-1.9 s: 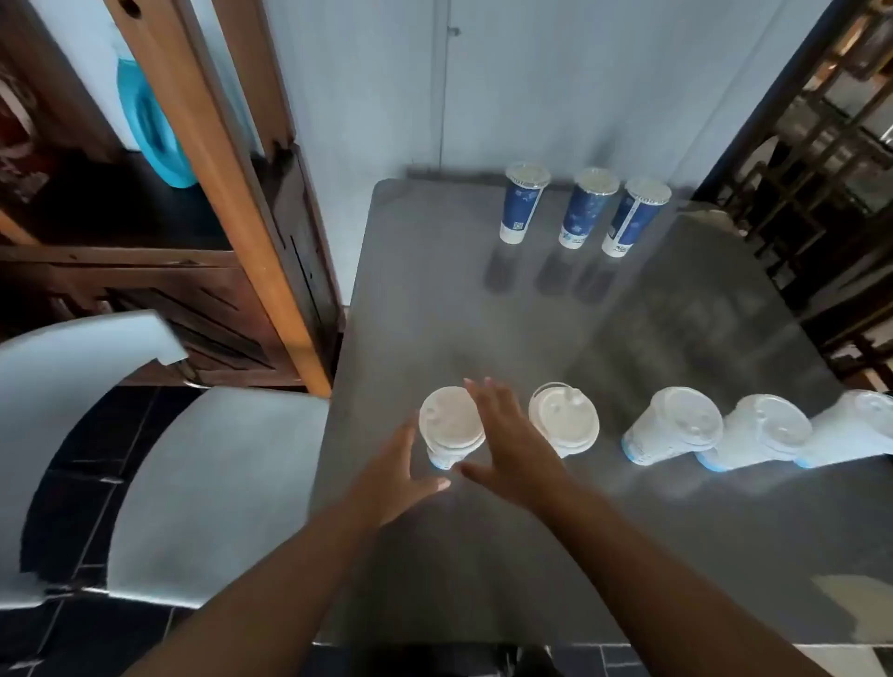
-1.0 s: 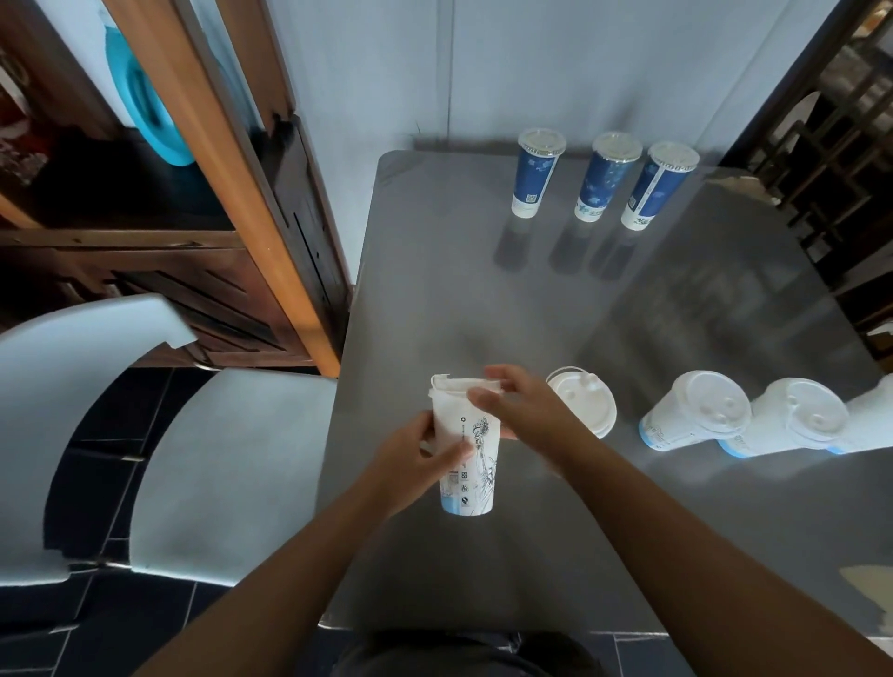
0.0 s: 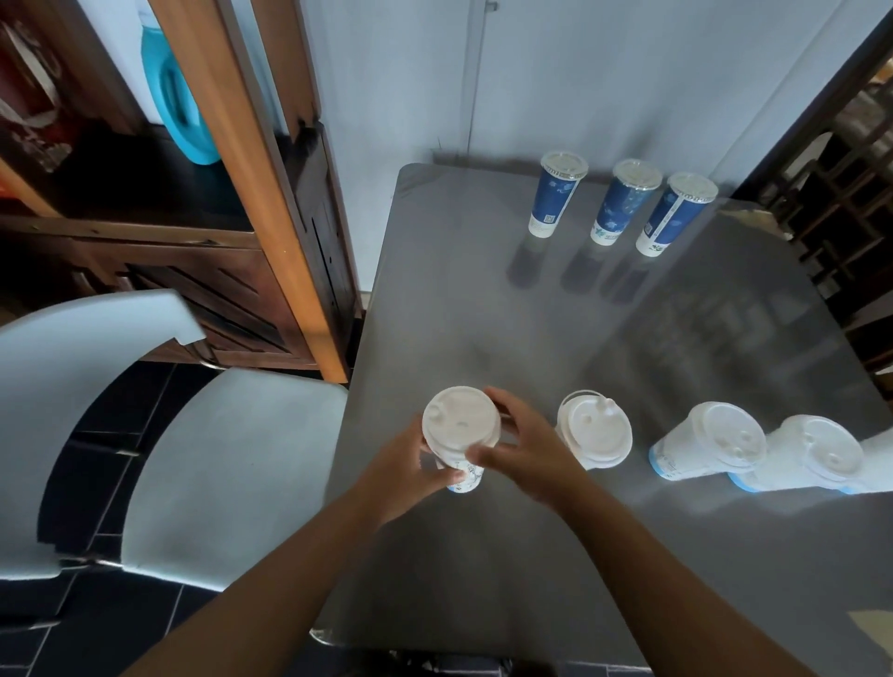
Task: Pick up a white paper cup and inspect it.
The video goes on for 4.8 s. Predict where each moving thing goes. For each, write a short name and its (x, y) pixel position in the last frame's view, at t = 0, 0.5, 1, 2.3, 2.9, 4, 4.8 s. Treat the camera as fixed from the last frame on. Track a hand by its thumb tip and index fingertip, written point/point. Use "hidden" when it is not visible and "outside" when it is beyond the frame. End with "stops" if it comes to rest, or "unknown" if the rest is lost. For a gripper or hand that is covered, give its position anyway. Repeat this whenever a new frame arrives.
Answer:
white lidded paper cup: (462, 437) (459, 432) (444, 455) (483, 477) (467, 435) (439, 431) (460, 433)
left hand: (464, 475)/(447, 416) (458, 472)/(439, 417) (462, 463)/(442, 424) (483, 479)/(475, 453) (469, 446)/(465, 426) (374, 412)/(390, 385) (390, 414)/(406, 395)
right hand: (467, 455)/(476, 397) (456, 463)/(465, 396) (406, 394)/(427, 406) (468, 384)/(463, 375) (531, 438)/(496, 464) (523, 439)/(495, 440) (552, 458)/(521, 428)

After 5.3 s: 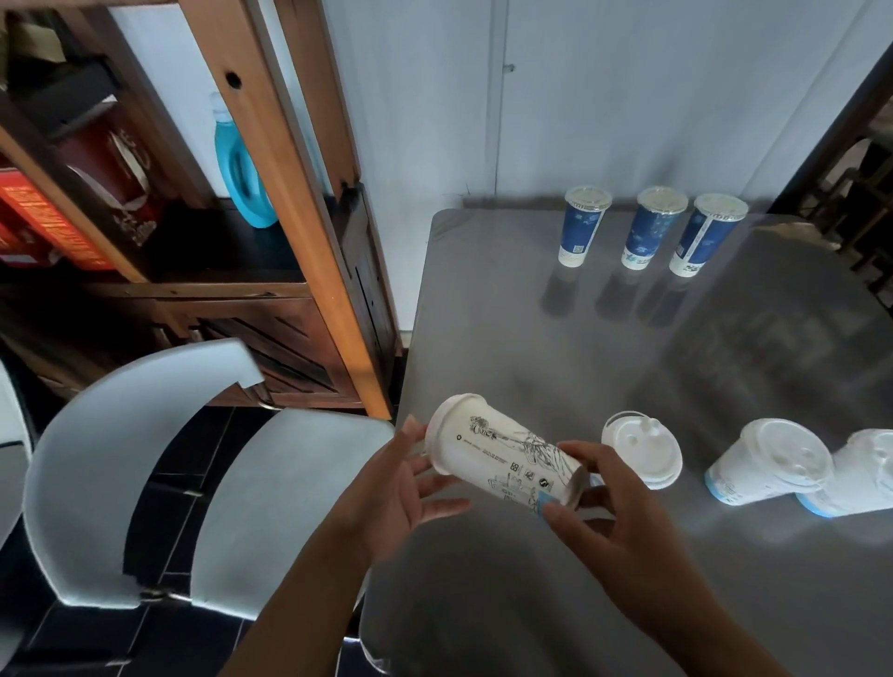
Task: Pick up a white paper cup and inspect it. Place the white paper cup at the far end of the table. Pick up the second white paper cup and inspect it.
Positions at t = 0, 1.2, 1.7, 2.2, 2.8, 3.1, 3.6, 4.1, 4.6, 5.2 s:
white lidded paper cup: (504, 455) (505, 458) (505, 296) (498, 263) (492, 270) stops
white lidded paper cup: (639, 452) (639, 452) (639, 452) (639, 452) (639, 452) (639, 452) (639, 452) (639, 452) (632, 459) (657, 490)
left hand: (425, 421)/(450, 423) (495, 445)/(496, 423) (498, 308)/(491, 286) (493, 284)/(484, 257) (487, 298)/(472, 270) (478, 329)/(465, 309) (547, 384)/(538, 358) (613, 484)/(573, 418) (627, 487)/(610, 451) (667, 489)/(644, 457)
right hand: (541, 510)/(554, 460) (502, 473)/(504, 448) (508, 315)/(510, 294) (500, 290)/(507, 260) (499, 304)/(504, 275) (546, 329)/(552, 319) (668, 393)/(668, 381) (667, 483)/(666, 427) (639, 470)/(637, 412) (657, 401)/(661, 438)

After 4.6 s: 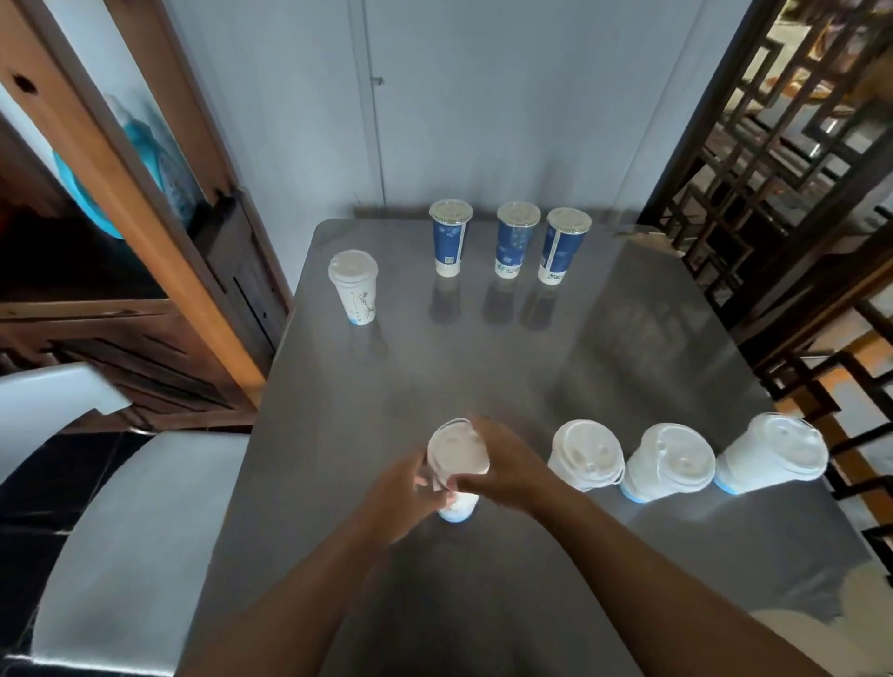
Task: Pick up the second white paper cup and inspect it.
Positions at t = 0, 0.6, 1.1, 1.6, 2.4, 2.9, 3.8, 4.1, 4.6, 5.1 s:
white lidded paper cup: (458, 469) (457, 501) (446, 503) (430, 482) (412, 481) (402, 508) (421, 496) (428, 487) (414, 435) (419, 446)
left hand: (452, 497)/(442, 462) (455, 501)/(449, 470) (429, 502)/(445, 481) (430, 504)/(425, 450) (407, 517)/(399, 468) (413, 522)/(405, 475) (417, 508)/(415, 473) (418, 476)/(421, 467) (391, 430)/(410, 425) (327, 419)/(366, 429)
right hand: (451, 482)/(460, 424) (446, 417)/(468, 450) (441, 419)/(443, 449) (413, 448)/(444, 405) (385, 477)/(415, 430) (373, 448)/(390, 448) (383, 404)/(409, 425) (411, 397)/(426, 426) (465, 460)/(426, 514) (463, 473)/(475, 436)

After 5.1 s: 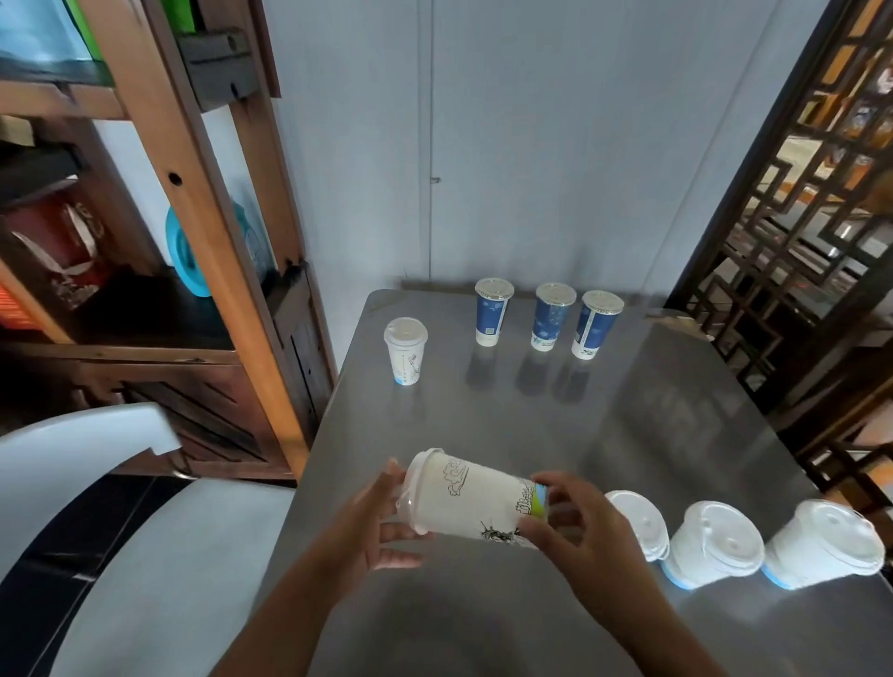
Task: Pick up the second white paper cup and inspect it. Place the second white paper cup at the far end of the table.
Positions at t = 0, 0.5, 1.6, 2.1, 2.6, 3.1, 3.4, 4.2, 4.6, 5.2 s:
white lidded paper cup: (473, 498) (468, 505) (465, 504) (461, 514) (497, 511) (498, 509) (505, 515) (495, 389) (490, 359) (486, 354)
left hand: (394, 464)/(422, 479) (401, 478)/(431, 488) (397, 454)/(414, 454) (414, 444)/(442, 453) (466, 420)/(502, 446) (483, 482)/(494, 472) (489, 492)/(496, 480) (491, 401)/(486, 374) (486, 374)/(477, 351) (480, 370)/(472, 341)
right hand: (519, 524)/(531, 489) (517, 525)/(525, 478) (515, 528)/(523, 498) (492, 566)/(472, 547) (514, 568)/(493, 529) (530, 521)/(514, 498) (527, 505)/(519, 486) (500, 403)/(502, 376) (494, 376)/(499, 352) (488, 371)/(495, 345)

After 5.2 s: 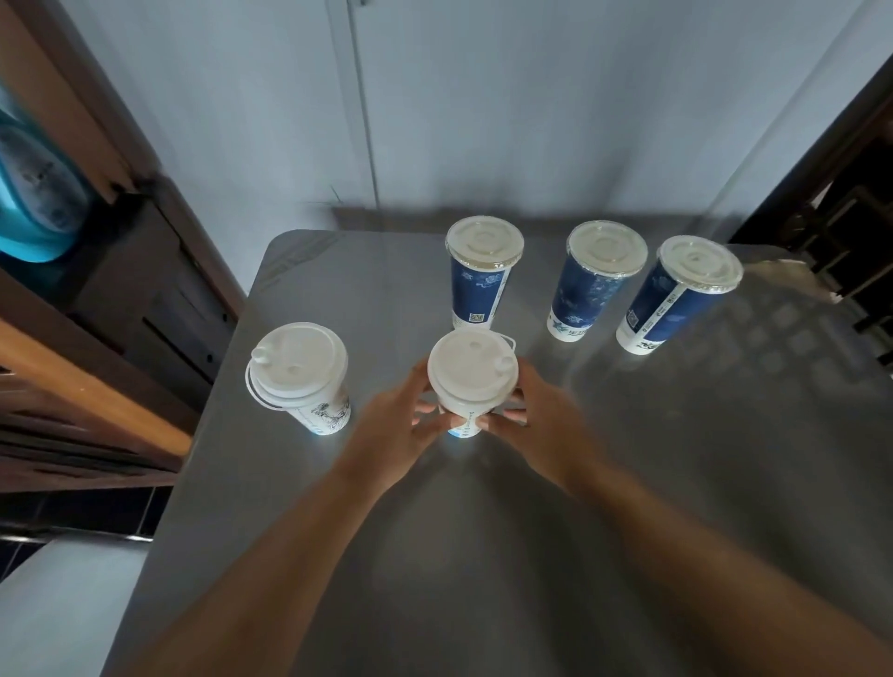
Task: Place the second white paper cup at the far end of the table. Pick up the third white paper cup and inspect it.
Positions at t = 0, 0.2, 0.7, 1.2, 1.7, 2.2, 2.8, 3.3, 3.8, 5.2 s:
left hand: (459, 416)/(443, 353) (459, 433)/(437, 369) (510, 619)/(500, 534) outside outside outside outside outside unknown
right hand: (475, 420)/(488, 361) (478, 447)/(494, 376) (672, 639)/(655, 555) outside outside outside outside outside unknown

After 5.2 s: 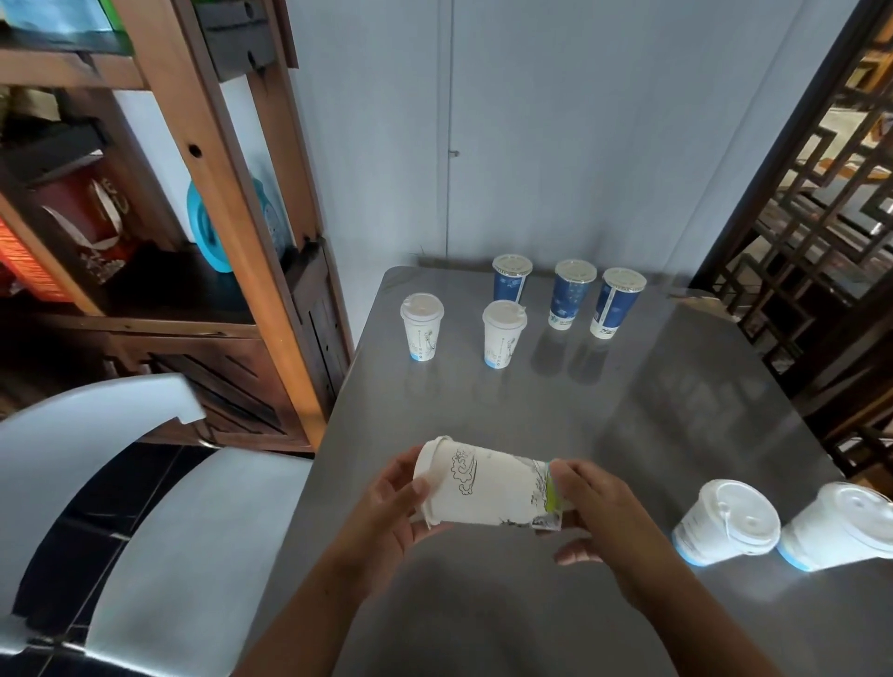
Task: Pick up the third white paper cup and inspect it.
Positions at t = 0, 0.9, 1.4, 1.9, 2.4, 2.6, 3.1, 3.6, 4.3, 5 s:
white lidded paper cup: (487, 486) (472, 479) (477, 485) (486, 510) (501, 509) (502, 507) (506, 500) (496, 517) (490, 509) (480, 536)
left hand: (441, 480)/(443, 455) (396, 435)/(431, 440) (409, 440)/(437, 446) (464, 417)/(477, 415) (492, 496)/(484, 471) (492, 505)/(491, 476) (495, 537)/(488, 480) (479, 547)/(469, 497) (504, 549)/(479, 486) (497, 544)/(482, 504)
right hand: (550, 469)/(534, 476) (521, 494)/(519, 464) (507, 543)/(513, 478) (491, 551)/(492, 513) (505, 544)/(501, 514) (506, 531)/(500, 507) (507, 542)/(516, 490) (498, 549)/(504, 504) (489, 463)/(492, 445) (464, 476)/(473, 496)

